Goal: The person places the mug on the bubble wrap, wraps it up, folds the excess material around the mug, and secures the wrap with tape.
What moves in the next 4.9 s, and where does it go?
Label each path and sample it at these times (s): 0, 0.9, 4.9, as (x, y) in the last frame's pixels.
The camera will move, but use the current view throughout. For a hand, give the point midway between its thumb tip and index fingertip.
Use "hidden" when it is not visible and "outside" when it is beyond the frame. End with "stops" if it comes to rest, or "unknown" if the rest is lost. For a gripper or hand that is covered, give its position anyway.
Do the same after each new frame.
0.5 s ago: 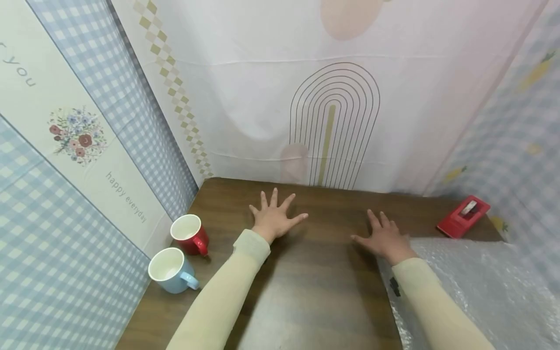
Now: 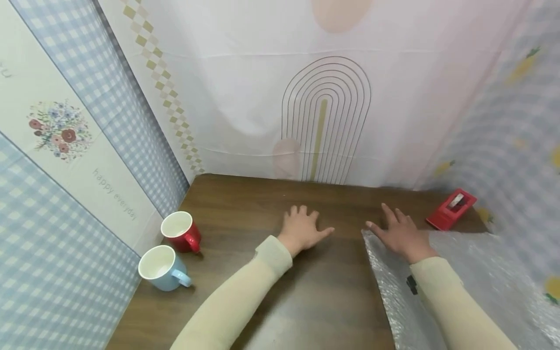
left hand: (326, 222) (375, 270) unknown
right hand: (378, 215) (443, 251) unknown

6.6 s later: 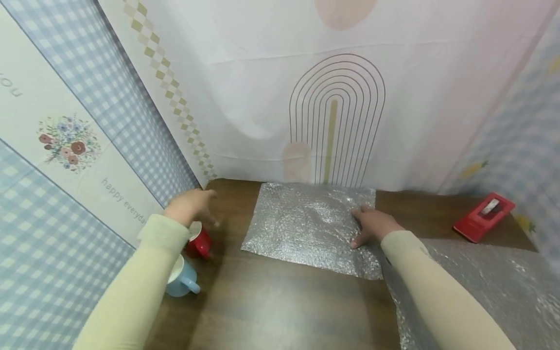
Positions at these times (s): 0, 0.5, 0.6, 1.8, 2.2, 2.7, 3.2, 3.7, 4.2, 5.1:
red mug: (198, 241) (197, 240) (198, 239) (226, 219) (258, 213) (298, 207) (317, 209) stops
left hand: (222, 210) (200, 234) (199, 235) (232, 214) (265, 205) (305, 200) (323, 200) (320, 201) (316, 202) (317, 199)
right hand: (354, 228) (353, 228) (354, 228) (354, 228) (353, 228) (353, 229) (353, 230) (351, 229) (353, 226) (375, 193)

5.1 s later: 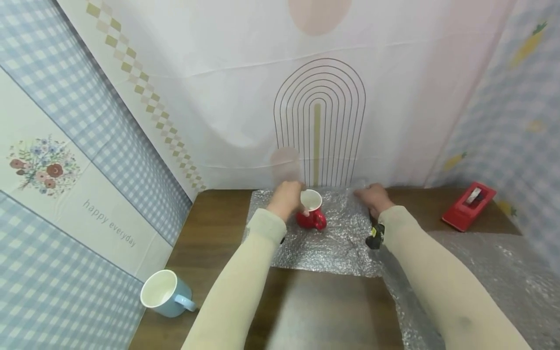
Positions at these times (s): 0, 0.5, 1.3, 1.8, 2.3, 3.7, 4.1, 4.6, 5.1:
bubble wrap sheet: (317, 232) (318, 233) (305, 235) (306, 234) (306, 235) (318, 221) stops
left hand: (308, 202) (308, 202) (306, 196) (306, 203) (295, 203) (302, 191) (309, 200) (311, 204) (285, 193)
right hand: (364, 191) (343, 180) (307, 199) (309, 199) (311, 200) (317, 194) (319, 190) (316, 187) (313, 199)

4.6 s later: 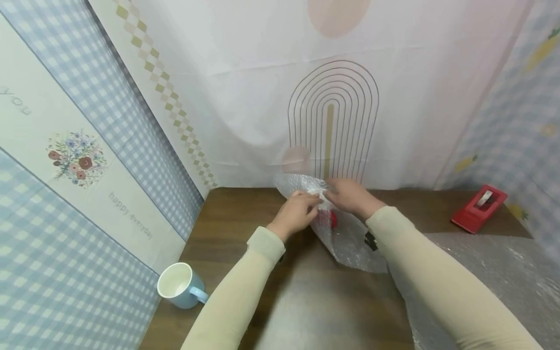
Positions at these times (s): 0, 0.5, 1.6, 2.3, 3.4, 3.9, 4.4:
bubble wrap sheet: (331, 222) (327, 220) (325, 218) (332, 221) (340, 218) (345, 215) (340, 209)
left hand: (322, 203) (296, 192) (298, 186) (314, 200) (316, 206) (319, 207) (326, 209)
right hand: (328, 186) (324, 197) (322, 201) (323, 197) (351, 197) (389, 217) (351, 186)

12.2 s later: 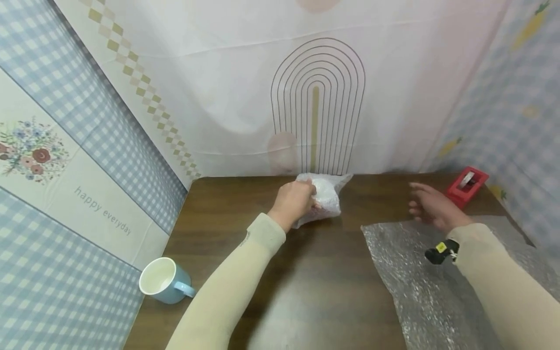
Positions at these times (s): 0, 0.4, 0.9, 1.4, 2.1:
right hand: (412, 189) (341, 172) (315, 178) (312, 178) (325, 176)

